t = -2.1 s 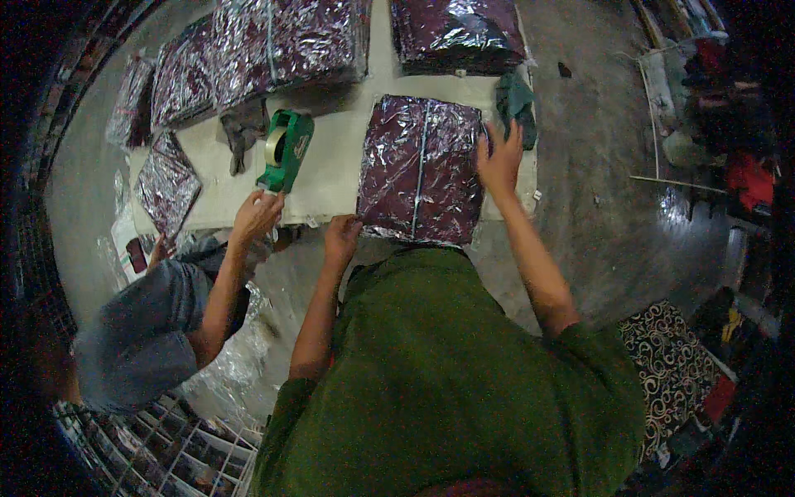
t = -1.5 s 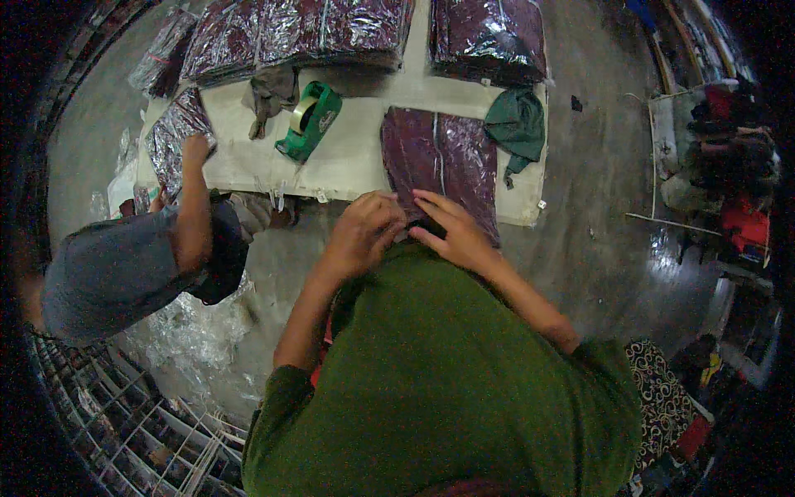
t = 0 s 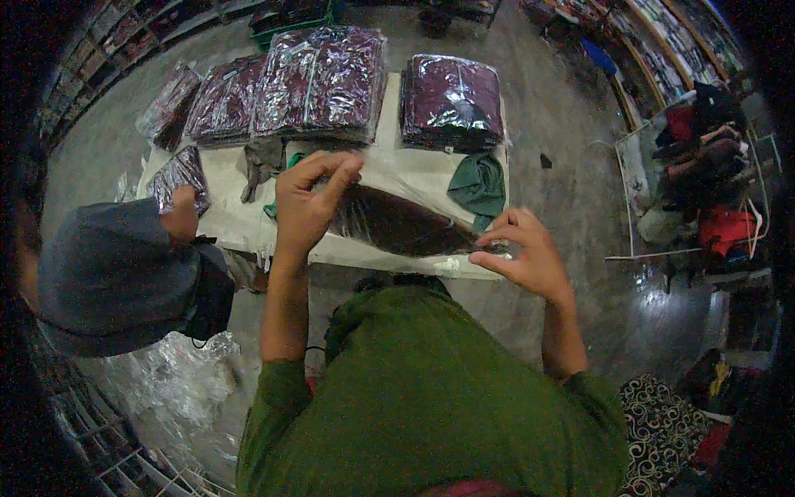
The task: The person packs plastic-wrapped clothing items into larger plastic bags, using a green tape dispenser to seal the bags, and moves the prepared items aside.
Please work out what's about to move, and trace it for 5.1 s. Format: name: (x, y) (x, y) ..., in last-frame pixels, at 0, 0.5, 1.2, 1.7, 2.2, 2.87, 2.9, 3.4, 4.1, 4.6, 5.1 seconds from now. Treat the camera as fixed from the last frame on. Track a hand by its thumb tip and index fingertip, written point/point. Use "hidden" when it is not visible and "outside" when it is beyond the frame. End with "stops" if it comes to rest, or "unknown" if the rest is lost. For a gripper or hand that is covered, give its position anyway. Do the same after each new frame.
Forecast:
left hand: (354, 165)/(355, 161) (315, 176)/(317, 172) (306, 150)/(311, 155) (333, 270)/(332, 266) (332, 283)/(333, 272) (342, 282)/(344, 275) (341, 282)/(343, 276) (340, 285)/(343, 278) (346, 258)/(335, 259) (346, 257)/(333, 265) (344, 260)/(329, 259)
right hand: (478, 254)/(483, 236) (497, 245)/(497, 233) (489, 172)/(482, 174) (446, 276)/(445, 270) (448, 288)/(442, 278) (447, 283)/(444, 274) (446, 282)/(444, 274) (448, 282)/(445, 273) (443, 258)/(451, 260) (391, 285)/(379, 268) (431, 279)/(424, 257)

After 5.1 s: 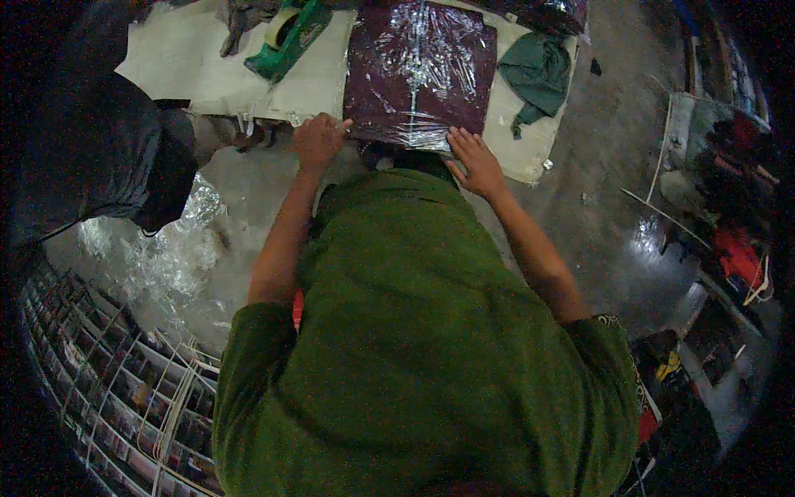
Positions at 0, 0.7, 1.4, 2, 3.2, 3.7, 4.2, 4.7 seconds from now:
maroon garment in clear plastic bag: (417, 75) (417, 71) (418, 91) (418, 85) (573, 135) hidden outside outside
left hand: (348, 122)/(329, 120) (349, 135)/(364, 114) (386, 83)/(379, 65) (414, 103)/(405, 67) (465, 196)/(443, 215) outside outside outside
right hand: (452, 161)/(449, 133) (453, 153)/(449, 132) (461, 85)/(467, 81) (419, 98)/(428, 68) (602, 97)/(585, 97) unknown

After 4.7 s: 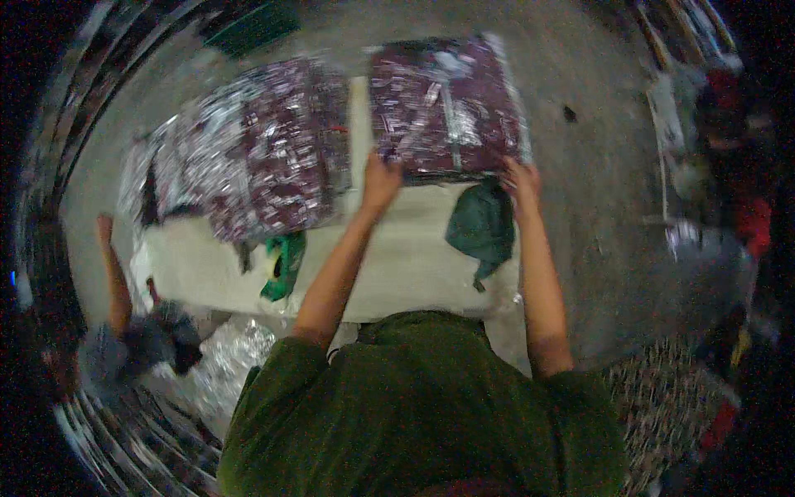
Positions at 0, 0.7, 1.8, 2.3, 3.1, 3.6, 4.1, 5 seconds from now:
maroon garment in clear plastic bag: (447, 107) (447, 127) stops
maroon garment in clear plastic bag: (263, 149) (251, 151) (373, 218) (418, 248) (415, 255) (423, 252) (419, 262) (419, 263)
green wiping cloth: (481, 224) (487, 249) (519, 293) (507, 288) (478, 278) (386, 293) (362, 235) (397, 245)
left hand: (399, 160)/(382, 144) (297, 197)/(296, 188) (206, 265)/(229, 248) (352, 247)/(332, 240) (367, 276)/(350, 262) (380, 290)/(359, 276) (383, 293)/(368, 278) (377, 290)/(363, 274)
right hand: (509, 160)/(515, 159) (510, 233)/(511, 222) (546, 281)/(537, 267) (522, 280)/(525, 266) (480, 285)/(484, 260) (374, 298)/(368, 272) (345, 237)/(347, 219) (410, 246)/(407, 224)

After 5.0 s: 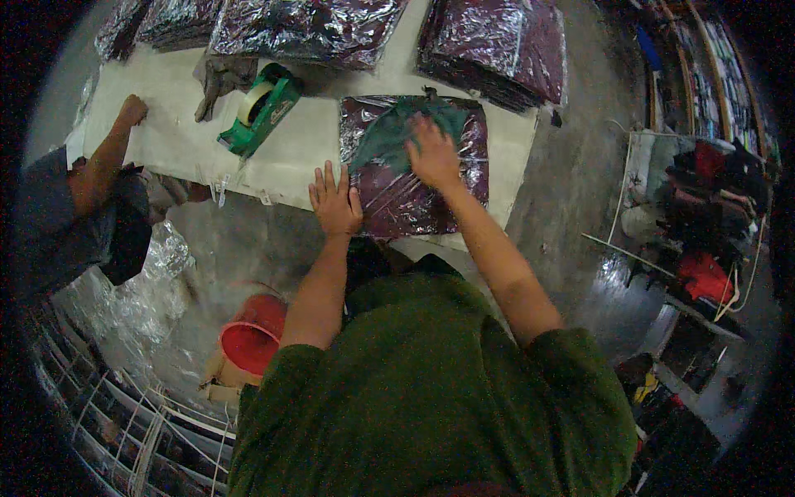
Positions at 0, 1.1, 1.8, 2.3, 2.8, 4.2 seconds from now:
maroon garment in clear plastic bag: (414, 168) (416, 180) (409, 166) (410, 158) (407, 159) (432, 160)
green wiping cloth: (405, 134) (493, 127) (505, 149) (408, 188) (408, 188) (549, 232)
left hand: (354, 188)/(344, 165) (375, 168)/(365, 144) (379, 163)/(346, 136) (372, 203)/(353, 175) (362, 195)/(353, 169) (372, 116)/(359, 113)
right hand: (410, 146)/(414, 123) (498, 129)/(507, 124) (510, 164)/(508, 172) (386, 207)/(400, 182) (376, 227)/(382, 200) (566, 251)/(556, 239)

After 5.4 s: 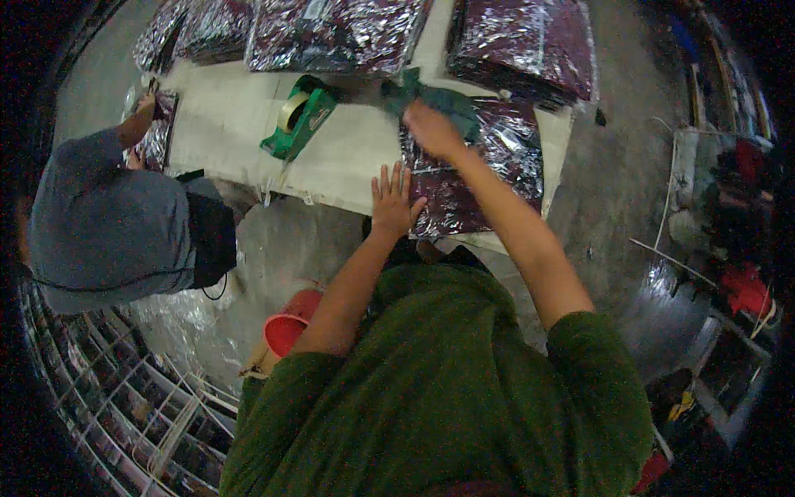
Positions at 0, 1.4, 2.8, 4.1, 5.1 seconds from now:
maroon garment in clear plastic bag: (475, 168) (470, 176) (475, 172) (474, 156) (441, 160)
green wiping cloth: (432, 106) (485, 152) (500, 196) (553, 236) (550, 199)
left hand: (425, 198)/(405, 167) (415, 162)/(407, 136) (417, 156)/(411, 132) (414, 150)/(401, 128) (462, 218)/(473, 206)
right hand: (407, 118)/(407, 111) (470, 133)/(485, 114) (491, 228)/(491, 217) (557, 242)/(563, 237) (512, 189)/(506, 178)

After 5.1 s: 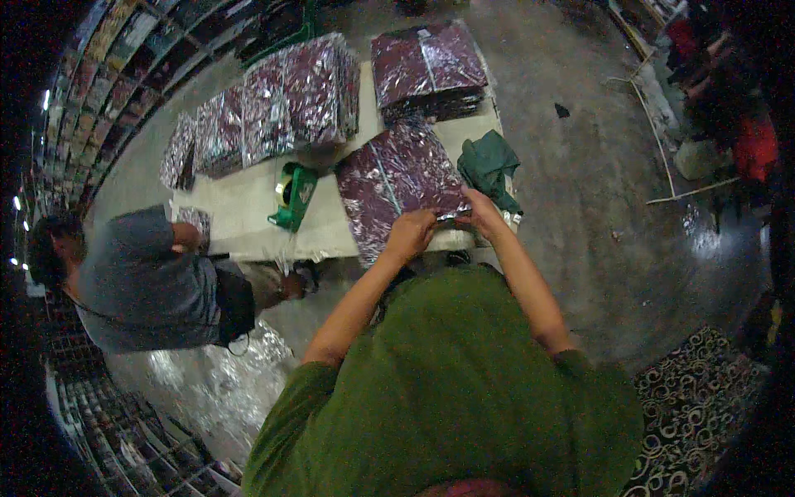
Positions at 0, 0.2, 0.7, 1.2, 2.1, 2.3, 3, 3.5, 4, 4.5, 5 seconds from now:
maroon garment in clear plastic bag: (400, 189) (399, 194) (402, 195) (403, 196) (404, 200) (399, 196) (385, 201) (392, 196) (383, 176) (407, 201) (403, 202)
left hand: (432, 226)/(436, 212) (386, 252)/(376, 242) (377, 268)/(371, 264) (385, 280)/(383, 269) (372, 276)/(368, 271) (336, 252)/(333, 249) (251, 188)/(256, 186) (262, 200)/(263, 205) (258, 164)/(262, 168) (357, 265)/(360, 268) (360, 258)/(357, 259)
right hand: (469, 189)/(468, 187) (459, 216)/(467, 197) (420, 249)/(407, 227) (416, 271)/(411, 264) (483, 239)/(479, 231) (487, 207)/(484, 199) (482, 120)/(482, 120) (501, 133)/(509, 130) (476, 99)/(483, 101) (473, 241)/(480, 238) (471, 229)/(477, 226)

